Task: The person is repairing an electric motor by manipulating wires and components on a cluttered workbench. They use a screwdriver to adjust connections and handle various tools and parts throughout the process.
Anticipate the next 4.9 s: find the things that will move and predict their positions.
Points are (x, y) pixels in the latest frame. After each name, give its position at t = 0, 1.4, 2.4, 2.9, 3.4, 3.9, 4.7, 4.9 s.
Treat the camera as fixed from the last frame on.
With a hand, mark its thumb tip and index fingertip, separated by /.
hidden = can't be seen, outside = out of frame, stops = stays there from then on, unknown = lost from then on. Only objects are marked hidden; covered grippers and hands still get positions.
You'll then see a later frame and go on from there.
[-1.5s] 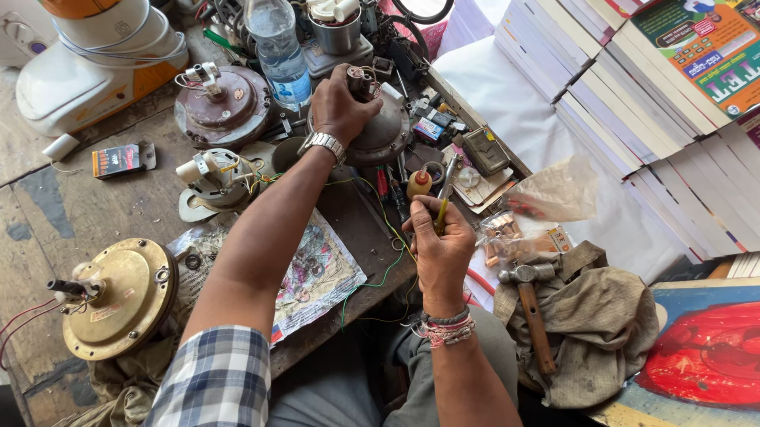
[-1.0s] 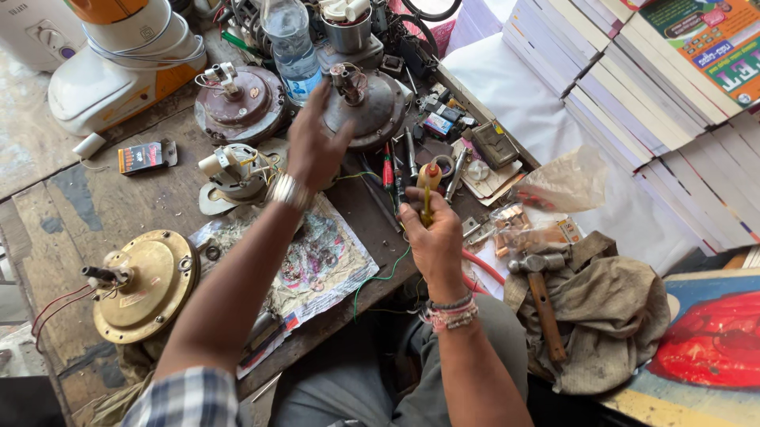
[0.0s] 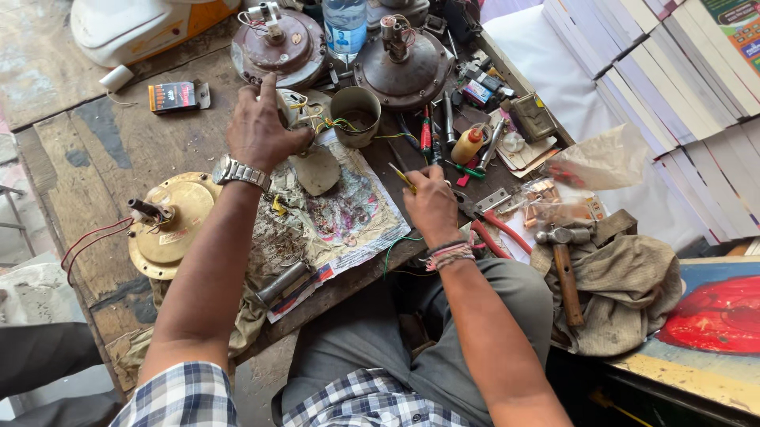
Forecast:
yellow tester screwdriver: (404, 179) (426, 202) stops
small motor with fan blades and wires: (291, 119) (365, 168) stops
test probe with tan, yellow-taped lead: hidden hidden outside outside outside outside (705, 326) (539, 284)
test probe with thin black lead: hidden hidden outside outside outside outside (735, 311) (588, 269)
left hand: (306, 136)/(270, 74) (364, 255)/(350, 236) (399, 327)/(397, 312) (449, 338)/(453, 329) (441, 347)/(452, 339) (459, 370)/(462, 359) (508, 406)/outside (468, 399)/(462, 345)
right hand: (406, 191)/(408, 178) (425, 199)/(425, 182) outside outside outside outside (660, 408)/(555, 332) (499, 320)/(491, 306)

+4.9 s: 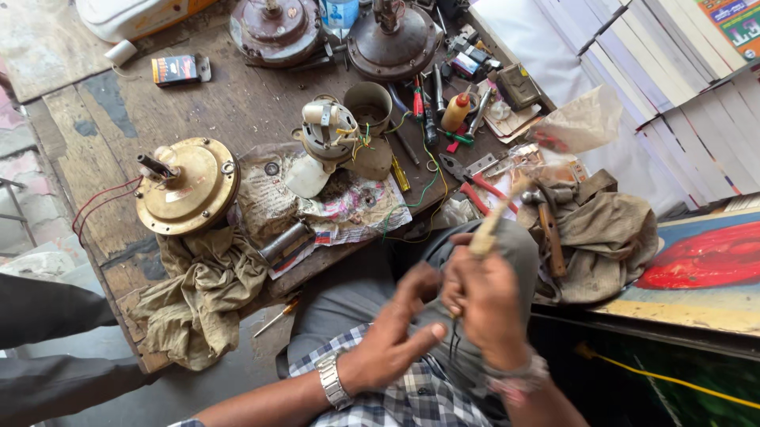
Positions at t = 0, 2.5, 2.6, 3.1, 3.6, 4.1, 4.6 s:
test probe with tan, yellow-taped lead: (499, 216) (393, 188) (372, 195) (332, 223) (352, 195) stops
test probe with thin black lead: (541, 197) hidden hidden (458, 167) (420, 184) (410, 178) (410, 175)
left hand: (434, 319)/(430, 277) (392, 221)/(392, 212) (387, 229)/(387, 222) (356, 227)/(360, 218) (347, 223)/(354, 226) stops
right hand: (463, 251)/(457, 241) (618, 290)/(665, 276) (486, 260)/(503, 236) (465, 181)/(454, 181) (430, 201)/(435, 209) (418, 202)/(423, 209) (419, 200)/(423, 207)

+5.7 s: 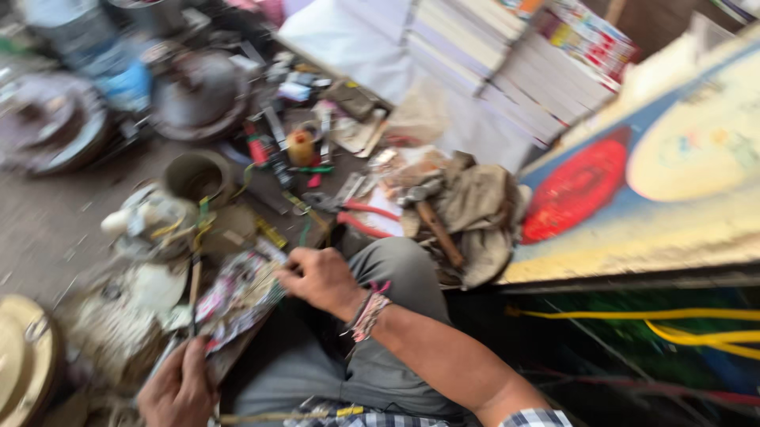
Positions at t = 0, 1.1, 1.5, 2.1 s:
test probe with thin black lead: (275, 254) (277, 259) (261, 253) (260, 255)

